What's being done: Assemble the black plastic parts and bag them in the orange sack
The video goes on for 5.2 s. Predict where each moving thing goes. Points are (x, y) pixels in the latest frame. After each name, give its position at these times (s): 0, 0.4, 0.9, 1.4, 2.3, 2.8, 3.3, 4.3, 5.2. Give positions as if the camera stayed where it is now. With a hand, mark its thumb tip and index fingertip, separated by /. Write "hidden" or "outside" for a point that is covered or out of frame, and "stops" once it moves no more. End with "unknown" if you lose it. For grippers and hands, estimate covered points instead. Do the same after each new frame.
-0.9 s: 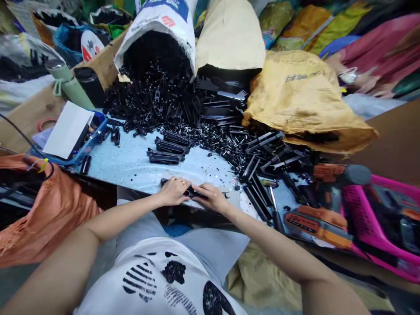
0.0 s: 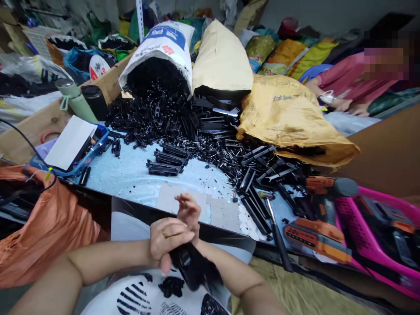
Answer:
black plastic hinged assembly: (190, 264) (169, 180) (164, 181) stops
black plastic channel piece: hidden (193, 129) (200, 166) (201, 186) (201, 198) (199, 201) (196, 200) (189, 199) (180, 197)
short black plastic bracket: hidden hidden (113, 144) (131, 157) (178, 189) (186, 193) (191, 190) hidden hidden
forked black plastic arm: hidden hidden hidden hidden hidden hidden hidden (278, 149) (234, 216)
left hand: (171, 274)/(193, 235) (172, 189)/(174, 178) (117, 149)/(117, 149) (154, 181)/(160, 180) (179, 190)/(182, 181) (189, 194)/(191, 185) (187, 193)/(192, 183) (184, 197)/(190, 192) (197, 216)/(196, 196)
right hand: (194, 221)/(178, 205) (191, 136)/(197, 133) (204, 170)/(195, 166) (199, 188)/(204, 177) (204, 208)/(192, 203) (199, 191)/(193, 181) (195, 196)/(192, 180) (263, 145)/(262, 148) (214, 217)/(218, 213)

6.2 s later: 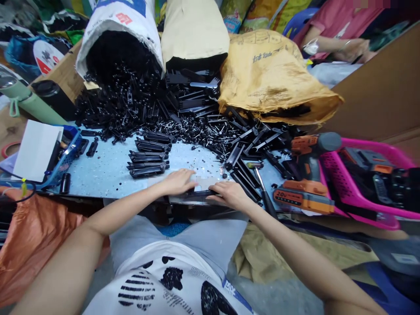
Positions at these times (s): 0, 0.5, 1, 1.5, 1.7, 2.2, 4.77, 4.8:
orange and grey cordless drill: (310, 172) (310, 172) (310, 172) (310, 172) (310, 172) (310, 172) (222, 120) (208, 120)
forked black plastic arm: (203, 193) (198, 197) (198, 197) (198, 197) (195, 196) (195, 196) hidden hidden
left hand: (197, 182)/(196, 172) (180, 158)/(181, 160) (158, 180)/(159, 183) (165, 185)/(166, 180) (164, 185)/(166, 181) (188, 198)/(189, 183) (175, 153)/(165, 141) (175, 152)/(165, 141)
right hand: (208, 197)/(210, 191) (218, 174)/(217, 171) (197, 184)/(197, 187) (193, 187)/(195, 187) (196, 194)/(192, 185) (200, 197)/(196, 186) (204, 131)/(210, 127) (194, 130)/(199, 126)

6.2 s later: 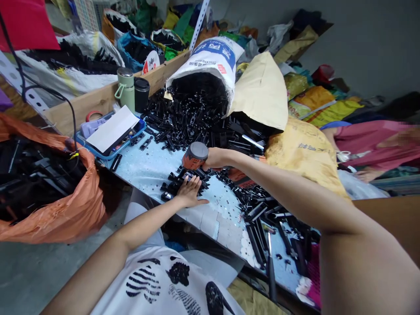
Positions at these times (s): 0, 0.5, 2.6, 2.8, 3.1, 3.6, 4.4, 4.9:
orange and grey cordless drill: (213, 163) (203, 173) (249, 180) (245, 183) (248, 192) (239, 198) (286, 232) (331, 264)
left hand: (209, 201)/(201, 181) (208, 202)/(201, 182) (203, 191)/(200, 179) (202, 198)/(198, 182) (193, 209)/(194, 187) (190, 207)/(192, 187) (193, 205)/(193, 200) (194, 204)/(192, 202)
right hand: (206, 170)/(206, 170) (195, 183)/(193, 180) (233, 186)/(231, 183) (232, 188)/(230, 186) (231, 196)/(228, 191) (224, 202)/(224, 197) (262, 224)/(259, 216) (316, 239)/(323, 250)

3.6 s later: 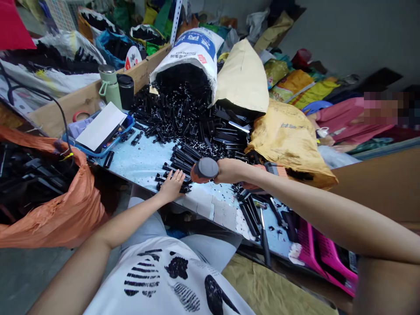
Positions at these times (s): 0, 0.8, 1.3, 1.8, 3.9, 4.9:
orange and grey cordless drill: (226, 175) (274, 200) (318, 226) (312, 221) stops
left hand: (186, 193)/(185, 174) (187, 191)/(188, 186) (188, 190)/(187, 188) (177, 185)/(175, 179) unknown
right hand: (214, 181)/(214, 177) (249, 196)/(247, 190) (300, 205)/(306, 213) (306, 205)/(318, 213) unknown

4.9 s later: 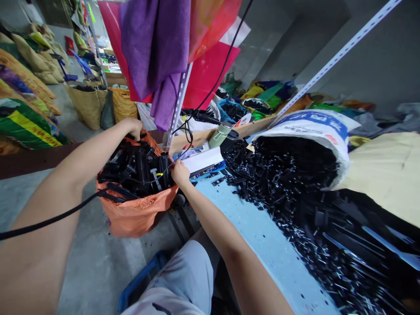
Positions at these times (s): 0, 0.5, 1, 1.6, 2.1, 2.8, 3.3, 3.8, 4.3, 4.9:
orange woven sack: (136, 188) (137, 189) (146, 191) stops
black plastic channel piece: hidden hidden hidden hidden hidden hidden hidden outside (279, 314) outside
short black plastic bracket: hidden hidden hidden hidden hidden (252, 187) (263, 215) (261, 271) (263, 277) (295, 306)
right hand: (175, 167)/(175, 165) (180, 167)/(181, 167) (213, 221)/(210, 224) outside unknown

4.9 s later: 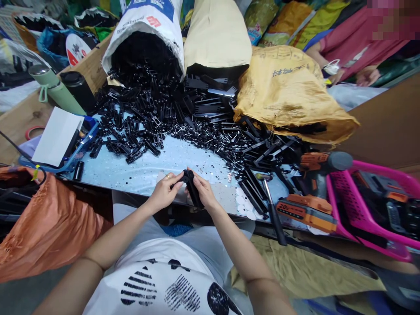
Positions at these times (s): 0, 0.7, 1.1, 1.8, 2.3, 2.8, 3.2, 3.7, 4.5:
black plastic channel piece: (194, 191) (195, 178) (191, 182) (184, 193) (171, 185) (169, 184) (167, 185) (181, 186) (181, 185)
short black plastic bracket: (178, 181) (187, 176) hidden hidden hidden hidden hidden (172, 194) (172, 193)
forked black plastic arm: hidden hidden hidden (284, 147) (217, 192) (207, 195) (204, 190) (204, 195) (207, 196)
left hand: (181, 182)/(185, 172) (186, 182)/(191, 171) (185, 177)/(191, 166) (178, 187)/(189, 185) (187, 191)/(189, 186) (190, 202)/(187, 183) (189, 197)/(185, 184) (183, 143)/(184, 139) (163, 178)/(163, 178)
right hand: (193, 179)/(188, 168) (190, 187)/(188, 169) (188, 185)/(193, 165) (263, 148)/(276, 147) (216, 192)/(216, 187) (196, 198)/(200, 195) (197, 192)/(200, 190) (205, 198)/(205, 192) (229, 155)/(227, 152)

